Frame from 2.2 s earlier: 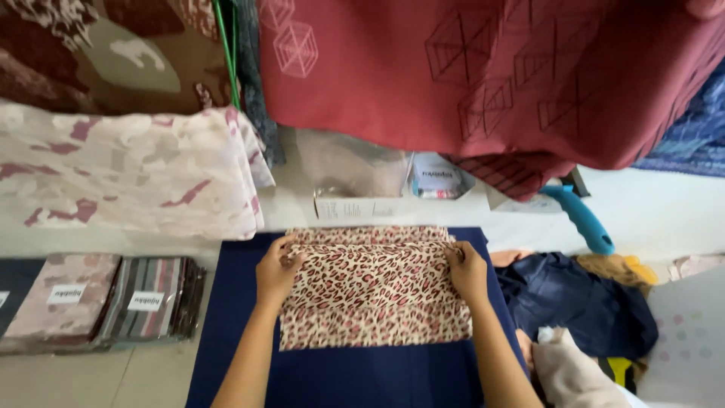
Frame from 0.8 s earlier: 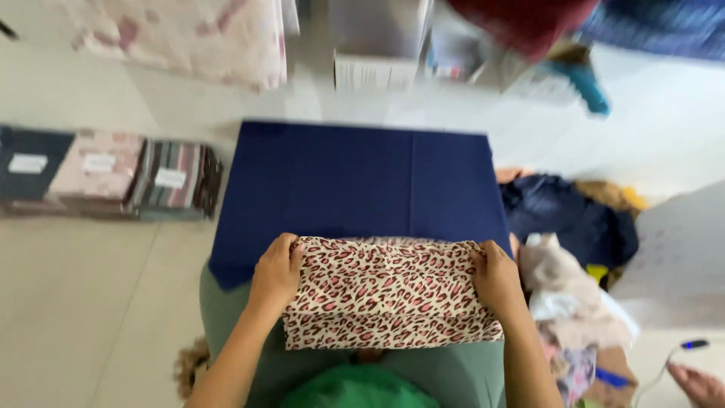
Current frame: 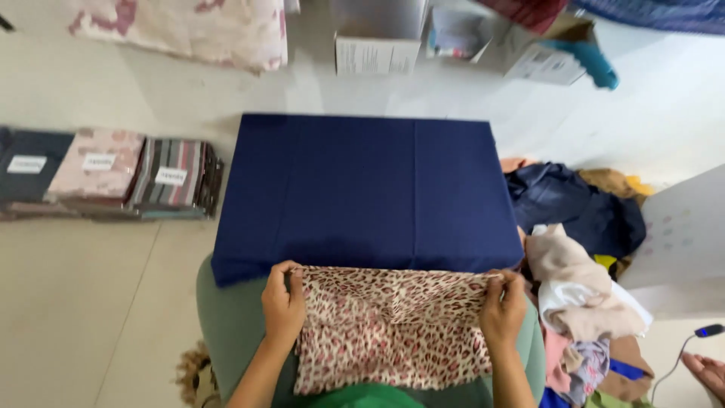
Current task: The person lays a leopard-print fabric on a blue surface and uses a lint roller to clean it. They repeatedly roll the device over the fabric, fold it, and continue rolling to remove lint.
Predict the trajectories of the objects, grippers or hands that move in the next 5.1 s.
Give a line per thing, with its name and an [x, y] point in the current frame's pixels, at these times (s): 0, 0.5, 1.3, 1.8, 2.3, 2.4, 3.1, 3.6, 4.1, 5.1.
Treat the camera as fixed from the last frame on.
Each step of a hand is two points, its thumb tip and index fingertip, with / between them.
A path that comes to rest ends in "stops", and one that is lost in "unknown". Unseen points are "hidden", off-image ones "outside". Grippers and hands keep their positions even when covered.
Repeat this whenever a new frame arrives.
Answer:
leopard-print fabric: [394, 326] [390, 195] [381, 191] [386, 212] stops
blue lint roller: [587, 60] [587, 60] [587, 60] [587, 60] [587, 60] [587, 60] [367, 219] [306, 144] [397, 217] [423, 222]
left hand: [297, 269]/[300, 264] [302, 103]/[297, 103] [308, 124]/[296, 118] [343, 221]/[335, 190] [332, 222]/[323, 193] [331, 221]/[323, 194] [290, 189]/[288, 173] [293, 192]/[285, 173] [331, 202]/[317, 178] [334, 204]/[317, 178]
right hand: [497, 275]/[496, 274] [494, 123]/[492, 123] [459, 132]/[470, 130] [424, 216]/[433, 191] [539, 110]/[547, 112] [556, 67]/[572, 50] [388, 237]/[381, 216] [319, 166]/[316, 150] [403, 245]/[405, 221] [425, 251]/[430, 226]

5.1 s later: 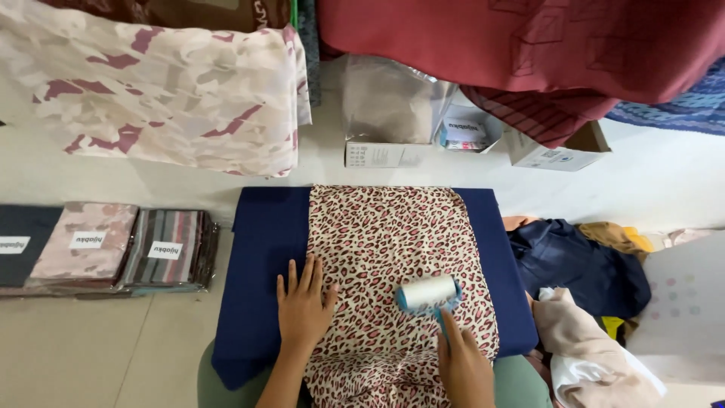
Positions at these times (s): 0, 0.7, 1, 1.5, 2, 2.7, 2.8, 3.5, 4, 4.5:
blue lint roller: [432, 303] [440, 306] [466, 302] [447, 222] [480, 319] [446, 294] [481, 304] [398, 270] [471, 291] [385, 320]
left hand: [339, 287]/[321, 258] [338, 289]/[321, 259] [338, 289]/[320, 259] [335, 288]/[318, 258] [323, 280]/[312, 254] [346, 295]/[336, 264] [348, 296]/[337, 266] [335, 290]/[331, 265] [333, 289]/[330, 263] [316, 297]/[316, 274]
right hand: [435, 334]/[439, 306] [442, 345]/[450, 313] [468, 337]/[472, 311] [451, 251]/[456, 231] [498, 354]/[493, 323] [477, 308]/[461, 297] [510, 318]/[495, 305] [426, 279]/[412, 268] [505, 308]/[486, 293] [420, 321]/[398, 316]

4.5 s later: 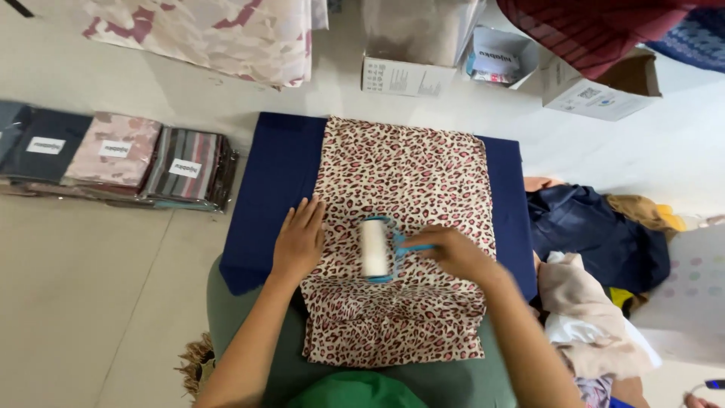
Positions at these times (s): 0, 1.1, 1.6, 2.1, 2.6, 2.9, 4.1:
leopard-print fabric: [402, 244] [402, 244] [402, 244] [402, 244] [402, 244] [403, 260] [409, 238]
blue lint roller: [387, 249] [464, 255] [582, 202] [637, 91] [644, 104] stops
left hand: [323, 225]/[326, 202] [322, 228]/[324, 205] [323, 223]/[323, 197] [323, 222]/[323, 200] [299, 261]/[304, 262] [304, 287]/[298, 283] [310, 106]/[311, 110]
right hand: [421, 255]/[401, 246] [490, 269]/[474, 254] [600, 236]/[599, 211] [632, 99]/[650, 78] [535, 269]/[531, 277] [490, 308]/[487, 307] [540, 139]/[537, 144]

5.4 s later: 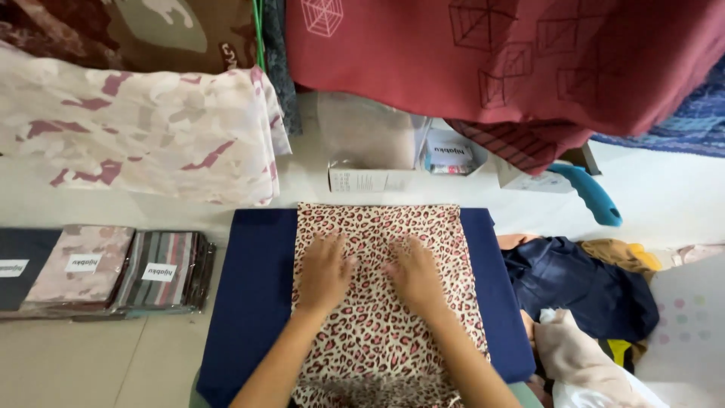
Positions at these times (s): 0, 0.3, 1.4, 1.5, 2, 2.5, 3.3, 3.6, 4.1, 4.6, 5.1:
blue lint roller: [588, 192] [588, 192] [588, 192] [560, 175] [379, 336] [287, 249] [353, 266] [345, 239] [426, 343] [394, 239] [448, 349]
left hand: [344, 254]/[334, 236] [347, 270]/[340, 245] [323, 332]/[310, 297] [321, 331]/[309, 296] [273, 315]/[277, 287] [270, 309]/[272, 289] [318, 312]/[307, 289] stops
right hand: [398, 261]/[408, 240] [441, 271]/[453, 246] [565, 191]/[581, 182] [564, 175]/[582, 156] [428, 348]/[428, 337] [309, 269]/[306, 251] [370, 292]/[367, 273] [359, 266]/[359, 249] [429, 386]/[435, 352] [399, 267]/[405, 250] [449, 389]/[455, 359]

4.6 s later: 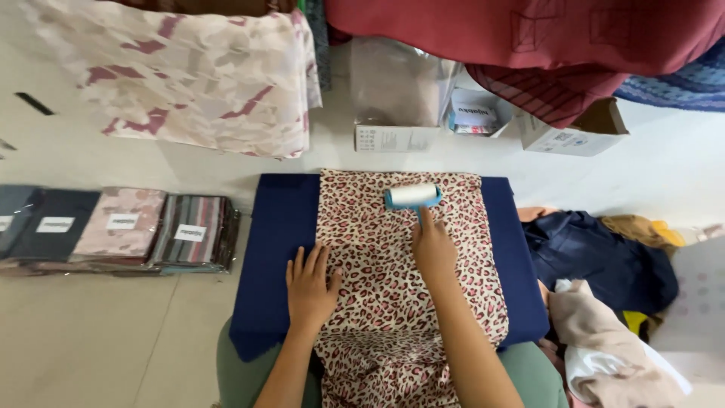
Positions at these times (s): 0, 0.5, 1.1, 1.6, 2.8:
blue lint roller: [415, 201] [463, 308] [462, 234] [486, 261] [586, 131]
left hand: [340, 271]/[328, 246] [343, 271]/[330, 246] [341, 272]/[329, 247] [341, 271]/[328, 246] [333, 258]/[326, 239]
right hand: [418, 231]/[424, 215] [463, 345]/[471, 318] [463, 270]/[470, 249] [486, 298]/[494, 277] [590, 143]/[595, 127]

